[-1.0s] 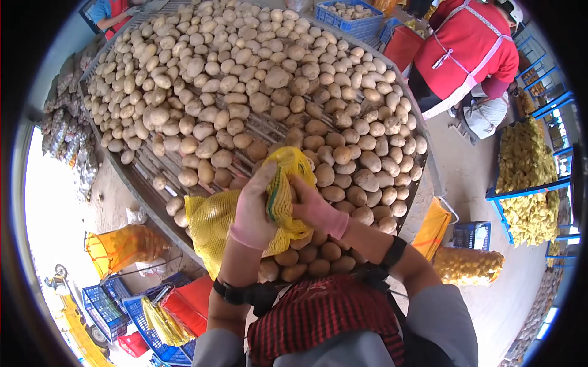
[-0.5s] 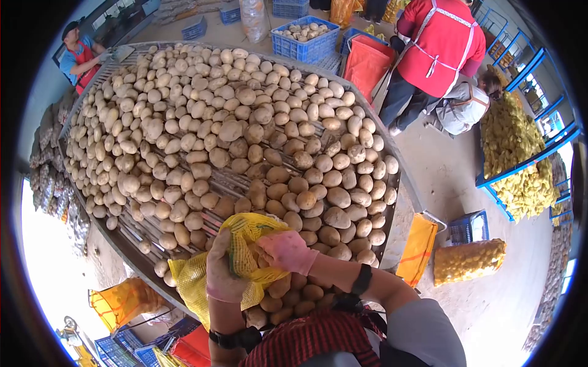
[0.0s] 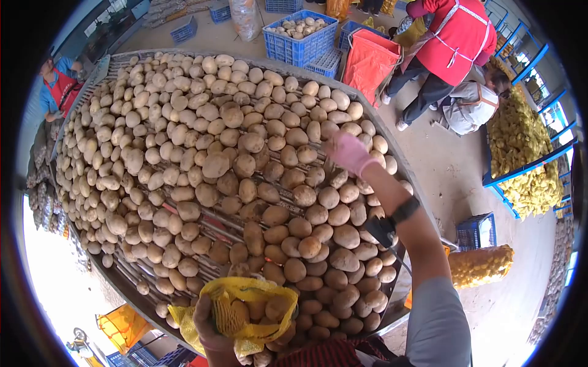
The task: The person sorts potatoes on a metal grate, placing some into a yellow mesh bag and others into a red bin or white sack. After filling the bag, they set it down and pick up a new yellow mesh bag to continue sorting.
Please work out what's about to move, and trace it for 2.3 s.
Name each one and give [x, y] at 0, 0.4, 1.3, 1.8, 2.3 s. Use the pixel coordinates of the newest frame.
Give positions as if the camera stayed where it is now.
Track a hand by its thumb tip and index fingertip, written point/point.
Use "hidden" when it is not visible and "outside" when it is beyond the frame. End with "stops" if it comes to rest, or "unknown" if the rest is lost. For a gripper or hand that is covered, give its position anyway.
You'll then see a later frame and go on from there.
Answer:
yellow mesh bag: [243, 314] [242, 309] [231, 328] [264, 351] [248, 360]
pale round potato: hidden hidden [314, 178] [342, 321] hidden
left hand: [201, 302]/[218, 286] [205, 290]/[223, 283] [261, 312]/[265, 296] [268, 354]/[254, 330] outside/[292, 359]
right hand: [327, 152]/[328, 140] [313, 126]/[315, 117] [315, 156]/[306, 152] [341, 332]/[337, 314] [428, 291]/[439, 281]

